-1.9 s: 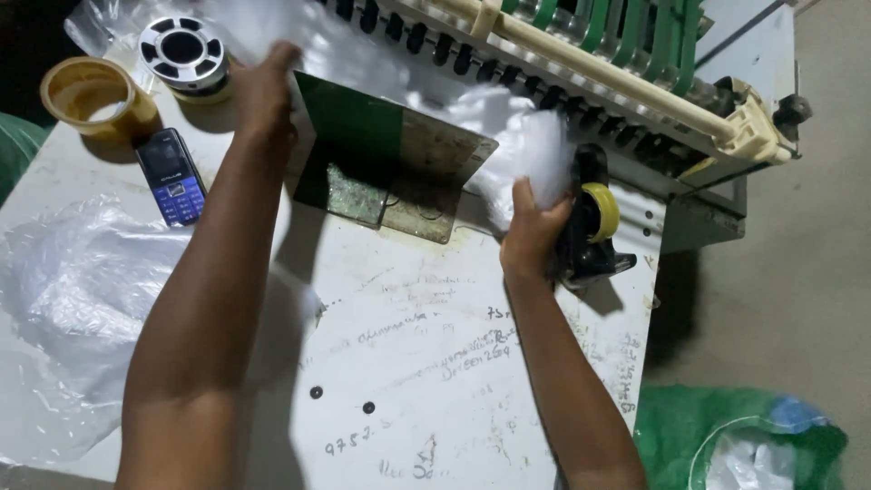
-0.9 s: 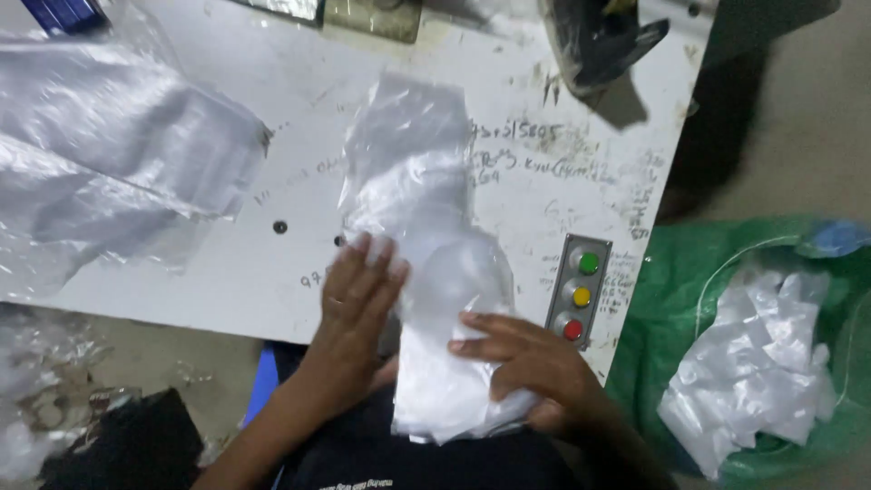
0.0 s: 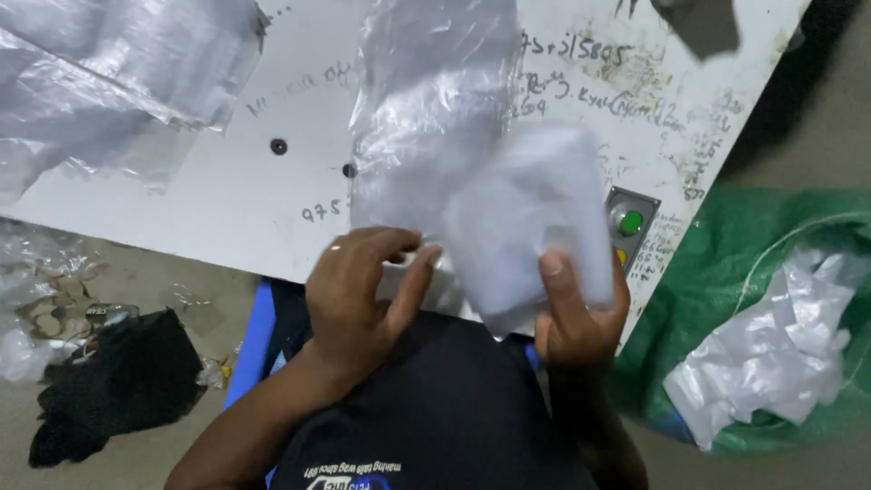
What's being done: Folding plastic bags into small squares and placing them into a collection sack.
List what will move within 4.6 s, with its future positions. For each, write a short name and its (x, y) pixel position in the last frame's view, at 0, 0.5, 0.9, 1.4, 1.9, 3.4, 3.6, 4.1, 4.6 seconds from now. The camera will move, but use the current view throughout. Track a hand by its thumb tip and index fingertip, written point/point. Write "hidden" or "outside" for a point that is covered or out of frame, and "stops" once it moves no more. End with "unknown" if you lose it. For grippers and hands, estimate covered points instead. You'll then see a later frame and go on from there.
stack of clear plastic bags: (531, 225) (484, 262) (543, 232) (544, 239) (531, 247) (281, 233) (318, 199) (289, 230) (322, 288)
single clear plastic bag: hidden hidden hidden (176, 55) (196, 95) (281, 233) (318, 199) (289, 230) (322, 288)
left hand: (439, 253)/(419, 223) (465, 279)/(472, 219) (307, 212)/(304, 219) (210, 68)/(197, 87) (232, 120)/(230, 121) (379, 282)/(371, 265) (306, 219)/(283, 192) (277, 200)/(248, 161) (309, 259)/(290, 228)
right hand: (538, 264)/(544, 240) (485, 288)/(484, 230) (519, 251)/(541, 203) (521, 252)/(547, 218) (502, 259)/(530, 230) (339, 285)/(350, 299) (365, 175)/(359, 154) (300, 212)/(269, 173) (324, 255)/(318, 201)

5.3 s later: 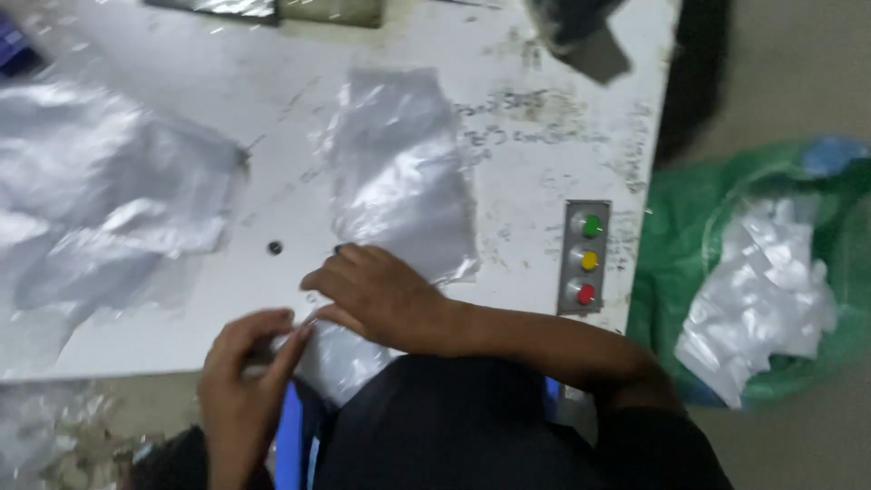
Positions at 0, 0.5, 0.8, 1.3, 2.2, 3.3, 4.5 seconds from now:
stack of clear plastic bags: (340, 357) (315, 301) (322, 290) (319, 282) (447, 324) hidden hidden
stack of clear plastic bags: (400, 177) (400, 177) (400, 177) (400, 177) (400, 177) (479, 369) (437, 266)
single clear plastic bag: (340, 357) (315, 301) (322, 290) (319, 282) (447, 324) hidden hidden
left hand: (303, 339)/(294, 333) (313, 334)/(303, 348) (335, 327)/(324, 337) (347, 322)/(334, 329) (379, 318)/(373, 315) (438, 353)/(447, 341) (427, 271)/(427, 259)
right hand: (317, 320)/(308, 290) outside outside (628, 23)/(638, 22) (460, 329)/(463, 301) (503, 350)/(497, 304) (452, 299)/(461, 257)

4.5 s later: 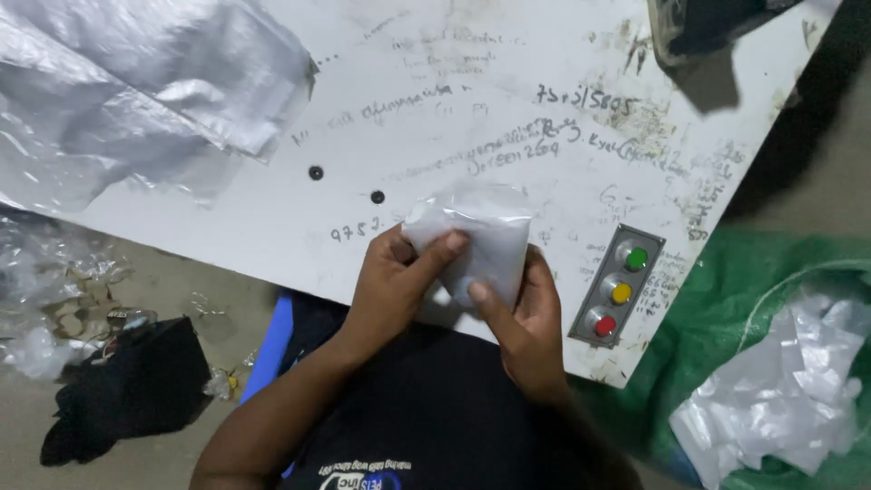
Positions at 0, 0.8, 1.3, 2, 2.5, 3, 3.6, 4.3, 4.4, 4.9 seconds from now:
stack of clear plastic bags: (474, 248) (549, 254) (542, 253) (541, 259) (456, 266) (458, 280) (547, 238) (509, 232) (491, 213) (502, 188)
single clear plastic bag: hidden (254, 41) (234, 94) (271, 132) (377, 250) (373, 214) (443, 229) (492, 196) (481, 193) (500, 188)
left hand: (464, 248)/(466, 237) (267, 84)/(248, 93) (200, 125)/(257, 123) (328, 175)/(322, 184) (361, 218)/(355, 226) (382, 240)/(362, 243) (446, 171)/(459, 212) (513, 225)/(504, 217) (475, 198)/(470, 195) (488, 230)/(493, 208)
right hand: (479, 285)/(501, 246) (523, 261)/(566, 220) (517, 262)/(554, 226) (516, 271)/(559, 238) (451, 281)/(466, 254) (456, 297)/(465, 243) (539, 248)/(542, 232) (503, 244)/(520, 197) (505, 245)/(502, 197) (566, 213)/(548, 190)

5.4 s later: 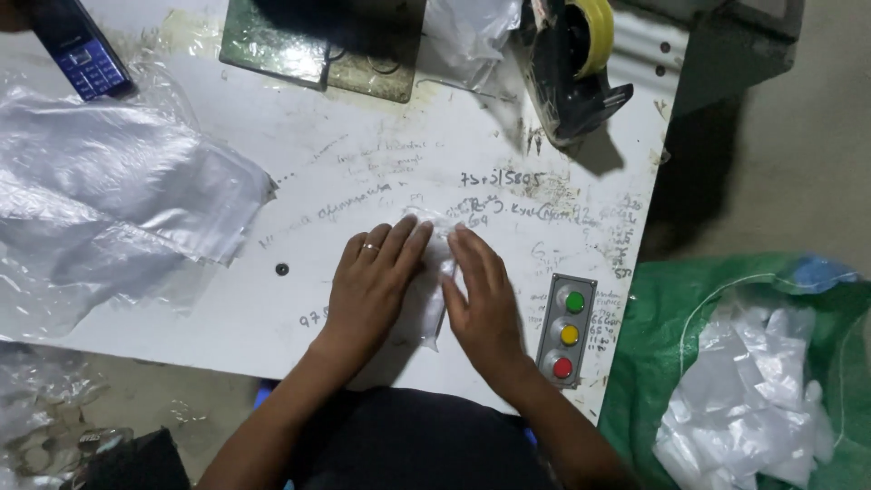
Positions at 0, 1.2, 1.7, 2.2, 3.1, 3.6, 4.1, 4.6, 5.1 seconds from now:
stack of clear plastic bags: (425, 279) (410, 349) (416, 347) (334, 278) (386, 280) (427, 312) (437, 322) (749, 384) hidden
single clear plastic bag: (425, 279) (410, 349) (416, 347) (334, 278) (386, 280) (427, 312) (437, 322) (749, 384) hidden
left hand: (417, 263)/(419, 228) (412, 314)/(400, 312) (407, 312)/(395, 311) (363, 312)/(353, 318) (431, 321)/(424, 324) (419, 298)/(404, 286) (421, 311)/(411, 286) (440, 293)/(440, 287) (437, 287)/(439, 280)
right hand: (439, 281)/(443, 244) (431, 329)/(431, 309) (420, 313)/(426, 301) (625, 56)/(628, 78) (476, 280)/(479, 308) (435, 296)/(470, 262) (435, 313)/(454, 275) (745, 382)/(761, 387) (708, 339)/(730, 328)

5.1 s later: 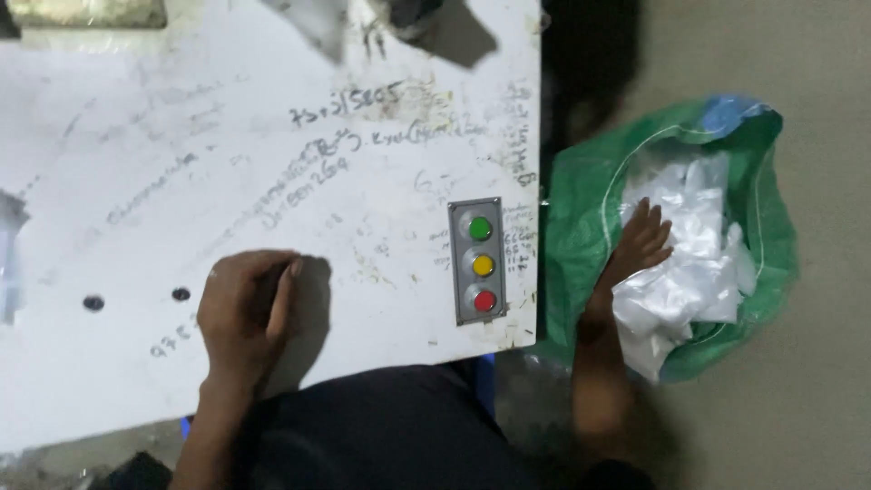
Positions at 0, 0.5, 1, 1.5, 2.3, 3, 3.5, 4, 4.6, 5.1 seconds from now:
stack of clear plastic bags: outside outside outside outside (405, 187) (326, 393) (364, 278) (374, 273) (368, 289) (357, 300)
stack of clear plastic bags: hidden hidden hidden outside (183, 200) stops
left hand: (291, 267)/(289, 258) (229, 260)/(237, 244) outside outside (168, 206)/outside (313, 445)/(281, 375) (310, 349)/(261, 315) (215, 444)/(226, 396) outside outside
right hand: (631, 216)/(649, 199) (610, 185)/(619, 171) outside outside (427, 270)/(457, 223) (350, 383)/(333, 384) (374, 314)/(380, 284) (357, 307)/(364, 274) (354, 312)/(368, 263) (342, 318)/(358, 266)

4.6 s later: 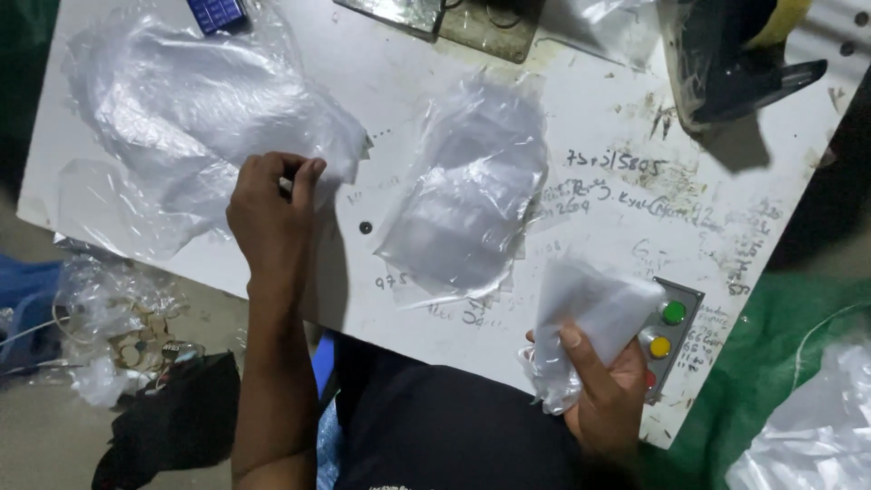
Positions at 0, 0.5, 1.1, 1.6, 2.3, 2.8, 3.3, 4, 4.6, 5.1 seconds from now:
stack of clear plastic bags: (588, 320) (572, 324) (550, 333) (551, 313) (558, 281) (615, 288) (600, 283) (534, 361) (534, 358) (540, 352)
single clear plastic bag: (299, 143) (309, 162) (338, 222) (495, 285) (559, 282) (615, 288) (600, 283) (534, 361) (534, 358) (540, 352)
left hand: (311, 160)/(303, 172) (332, 183)/(323, 181) (337, 205)/(337, 212) (482, 260)/(485, 277) (588, 325)/(585, 313) (594, 321)/(617, 291) (584, 279)/(597, 255) (553, 321)/(554, 308) (539, 317)/(531, 308) (540, 316)/(530, 312)
right hand: (569, 333)/(583, 298) (557, 332)/(572, 296) (535, 346)/(543, 312) (539, 333)/(550, 309) (569, 357)/(572, 307) (613, 323)/(647, 304) (544, 344)/(595, 311) (556, 347)/(562, 327) (544, 343)/(552, 321) (555, 322)/(559, 314)

